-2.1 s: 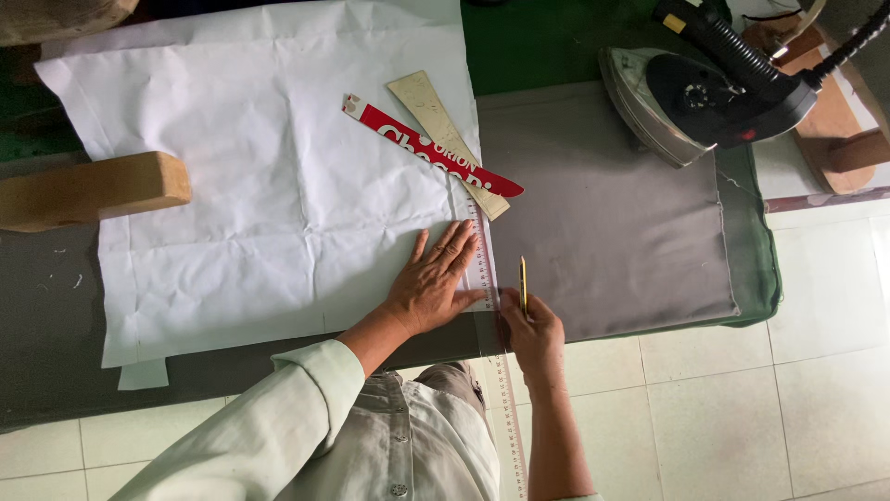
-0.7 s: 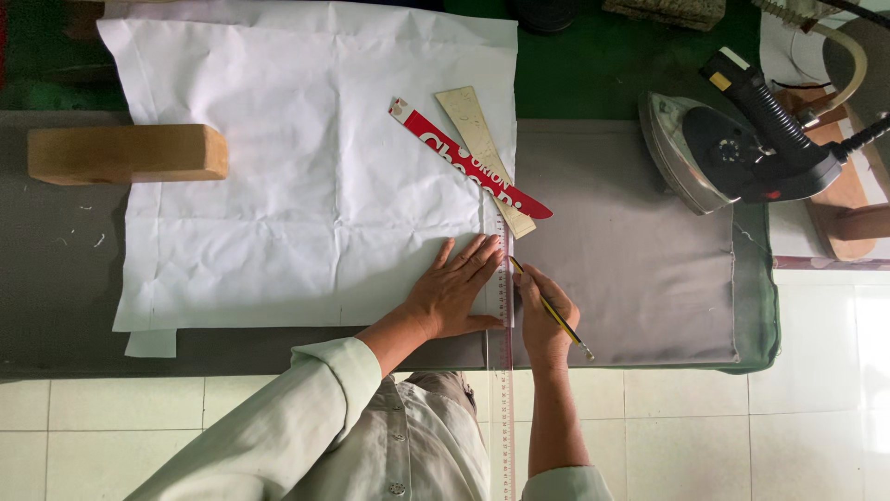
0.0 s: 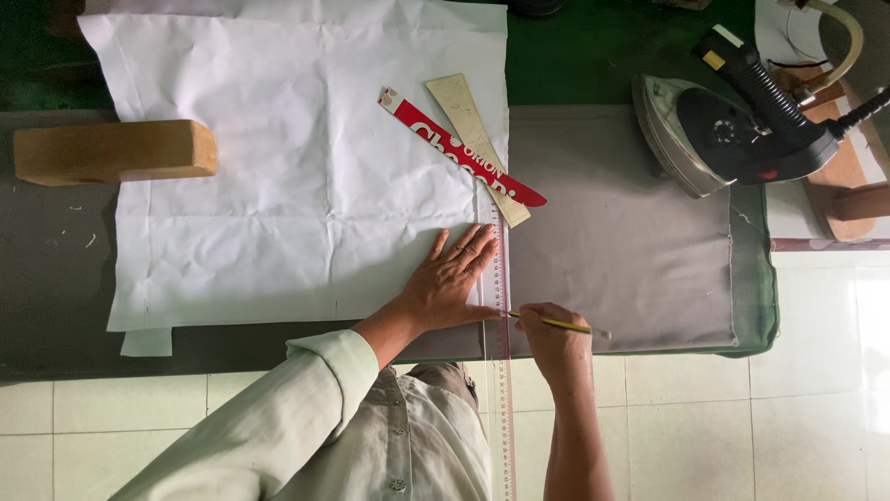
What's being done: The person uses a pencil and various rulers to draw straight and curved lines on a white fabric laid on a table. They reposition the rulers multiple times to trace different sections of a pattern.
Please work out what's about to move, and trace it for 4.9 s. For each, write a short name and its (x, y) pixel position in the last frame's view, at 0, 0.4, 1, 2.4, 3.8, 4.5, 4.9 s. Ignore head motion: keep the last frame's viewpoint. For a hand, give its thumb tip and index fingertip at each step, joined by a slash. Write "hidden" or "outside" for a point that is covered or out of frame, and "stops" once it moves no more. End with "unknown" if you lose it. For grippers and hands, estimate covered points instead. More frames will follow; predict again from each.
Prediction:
yellow and black pencil: (556, 323) (560, 239) (512, 436) (430, 351) (427, 345) (434, 351) (434, 354)
clear ruler with red markings: (498, 356) (498, 356) (496, 350) (334, 328) (317, 297) (297, 305) (296, 308)
left hand: (505, 320)/(496, 242) (501, 319)/(499, 242) (499, 317)/(495, 242) (216, 331)/(206, 311) (238, 321)/(227, 291) (226, 319)/(215, 301) (225, 321)/(212, 304)
right hand: (524, 316)/(521, 307) (522, 236)/(519, 233) (483, 409)/(512, 405) (406, 337)/(415, 341) (401, 323)/(415, 326) (409, 329)/(426, 329) (412, 328)/(426, 330)

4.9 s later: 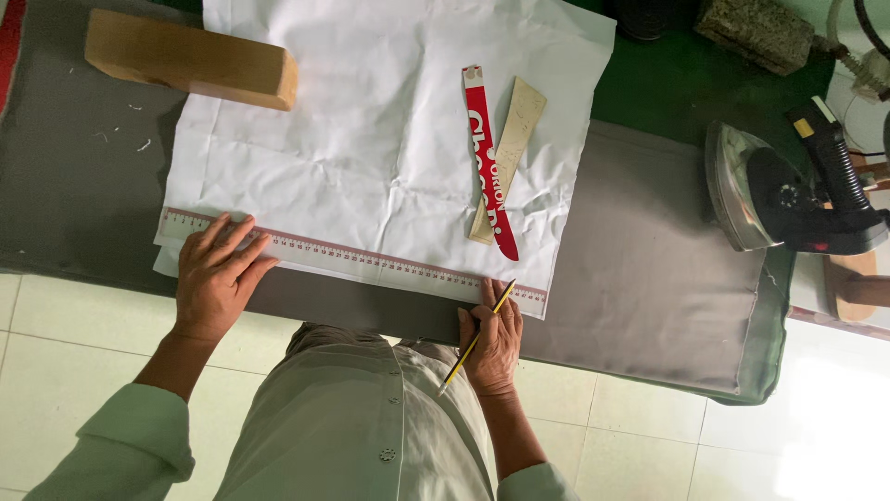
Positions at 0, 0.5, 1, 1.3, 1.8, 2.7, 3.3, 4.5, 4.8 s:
yellow and black pencil: (477, 338) (472, 337) (474, 336) (475, 336) (470, 335) (468, 337) (474, 333) (440, 338) (424, 341)
left hand: (275, 260)/(269, 239) (271, 262)/(264, 240) (272, 261)/(265, 241) (272, 261)/(265, 239) (178, 223)/(172, 203) (311, 263)/(328, 250) (372, 270)/(395, 269) (387, 276)/(415, 275) (383, 271)/(375, 284)
right hand: (460, 309)/(474, 314) (463, 310)/(472, 314) (466, 310)/(474, 315) (465, 309)/(473, 313) (463, 308)/(470, 313) (462, 307)/(467, 313) (460, 305)/(471, 311) (407, 305)/(404, 298) (404, 302)/(398, 297)

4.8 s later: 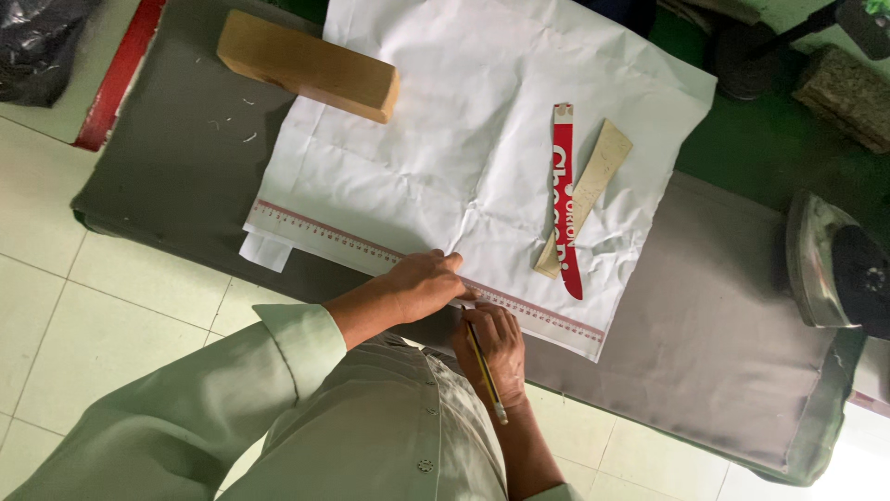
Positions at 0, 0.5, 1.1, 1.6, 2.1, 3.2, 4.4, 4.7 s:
yellow and black pencil: (484, 365) (618, 397) (646, 410) (647, 406) (614, 396) (498, 347) (403, 310) (325, 288)
clear ruler with red markings: (423, 278) (424, 275) (427, 279) (428, 278) (426, 277) (423, 278) (387, 266) (390, 266)
left hand: (451, 288)/(441, 299) (457, 297)/(480, 297) (441, 286)/(480, 296) (440, 285)/(481, 296) (434, 282)/(478, 295) (449, 284)/(442, 293) (342, 235)/(349, 246) (338, 237)/(356, 251)
right hand: (468, 322)/(465, 316) (586, 361)/(582, 353) (610, 375)/(605, 363) (613, 374)/(608, 366) (579, 358)/(577, 356) (465, 312)/(459, 310) (368, 278)/(362, 274) (294, 252)/(284, 248)

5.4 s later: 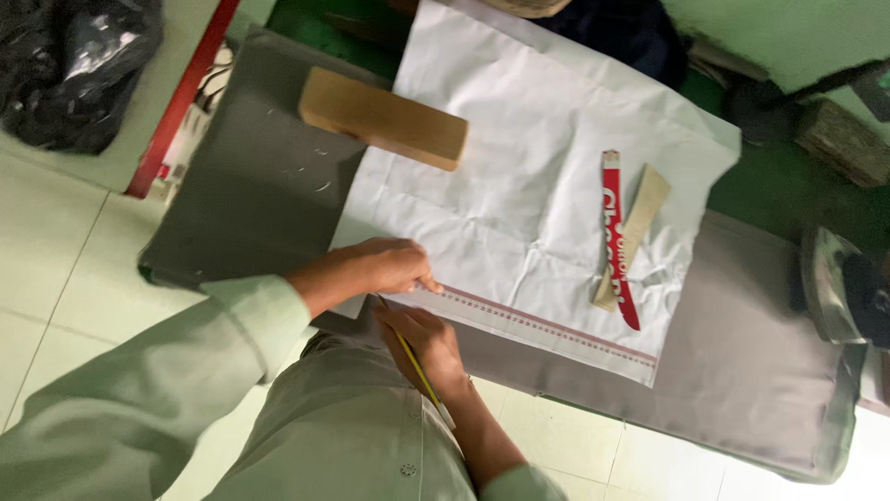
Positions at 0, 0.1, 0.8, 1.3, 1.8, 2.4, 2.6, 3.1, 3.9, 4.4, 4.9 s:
yellow and black pencil: (416, 362) (470, 389) (720, 473) (707, 425) (685, 326) (783, 374) (805, 413) (697, 384) (665, 386) (621, 450) (637, 441)
clear ruler with red markings: (483, 313) (489, 316) (457, 267) (451, 234) (449, 202) (525, 151) (537, 150) stops
red Choco Pie cardboard curve template with plain back: (615, 241) (615, 241) (615, 241) (643, 184) (616, 194) (712, 269) (697, 258) (552, 301) (546, 333) stops
beige flared cardboard template: (633, 234) (633, 234) (633, 234) (633, 234) (633, 234) (633, 234) (649, 256) (630, 221) stops
left hand: (408, 291)/(433, 295) (408, 282)/(445, 292) (469, 263)/(470, 265) (462, 246)/(451, 247) (485, 217)/(478, 193) (546, 163)/(570, 133) (617, 339)/(621, 328) (503, 303)/(494, 271) (567, 359)/(574, 348) (568, 359)/(576, 352) (569, 371)/(592, 360)
right hand: (385, 323)/(376, 315) (440, 342)/(437, 331) (709, 417)/(705, 401) (704, 381)/(697, 371) (661, 297)/(695, 288) (768, 337)/(798, 356) (779, 370)/(809, 386) (670, 366)/(694, 365) (647, 361)/(673, 375) (614, 407)/(611, 399) (620, 404)/(631, 398)

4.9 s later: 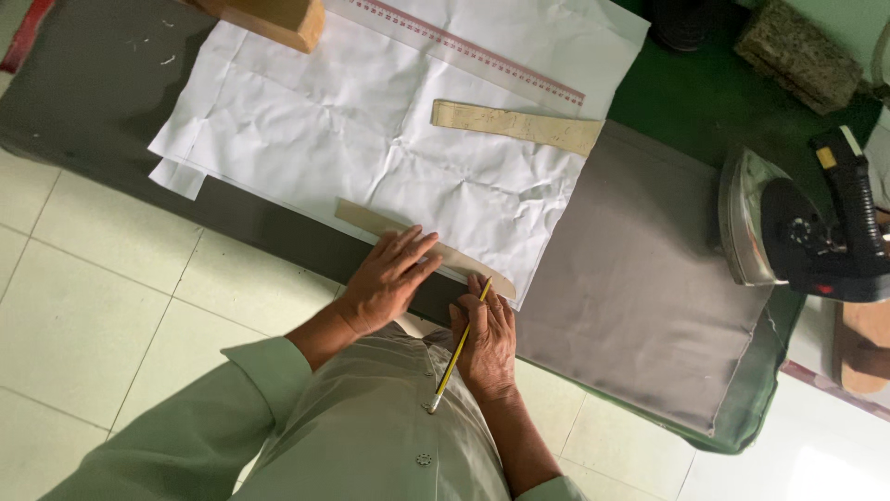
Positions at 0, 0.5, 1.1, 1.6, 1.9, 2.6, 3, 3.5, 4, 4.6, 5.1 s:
yellow and black pencil: (460, 345) (508, 329) (532, 366) (525, 359) (529, 359) (528, 359) (533, 355) stops
left hand: (417, 276)/(438, 264) (451, 311)/(450, 266) (455, 312)/(455, 268) (455, 311)/(452, 265) (456, 311)/(453, 266) (456, 315)/(454, 266) (458, 314)/(455, 265) (456, 307)/(452, 267) (442, 301)/(431, 260) (442, 301)/(431, 258) (457, 318)/(454, 266)
right hand: (451, 306)/(462, 301) (500, 314)/(512, 321) (516, 326)/(528, 328) (509, 323)/(519, 329) (517, 321)/(528, 325) (522, 324)/(521, 312) (525, 323)/(534, 327) stops

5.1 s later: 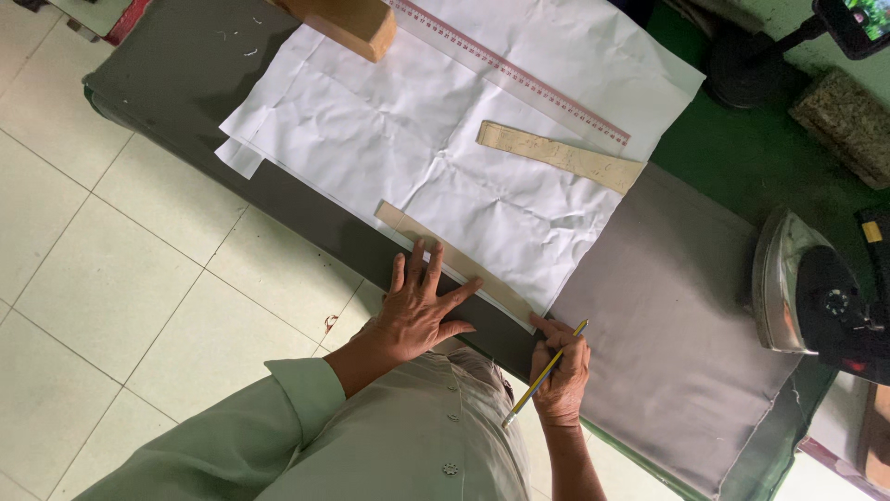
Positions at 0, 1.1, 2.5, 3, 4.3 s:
yellow and black pencil: (544, 373) (545, 324) (549, 322) stops
left hand: (474, 330)/(480, 278) (447, 301)/(442, 252) (447, 282)/(434, 246) (444, 261)/(434, 247) (443, 262)/(429, 244)
right hand: (544, 349)/(552, 349) (523, 305)/(554, 310) (525, 307)/(559, 310) stops

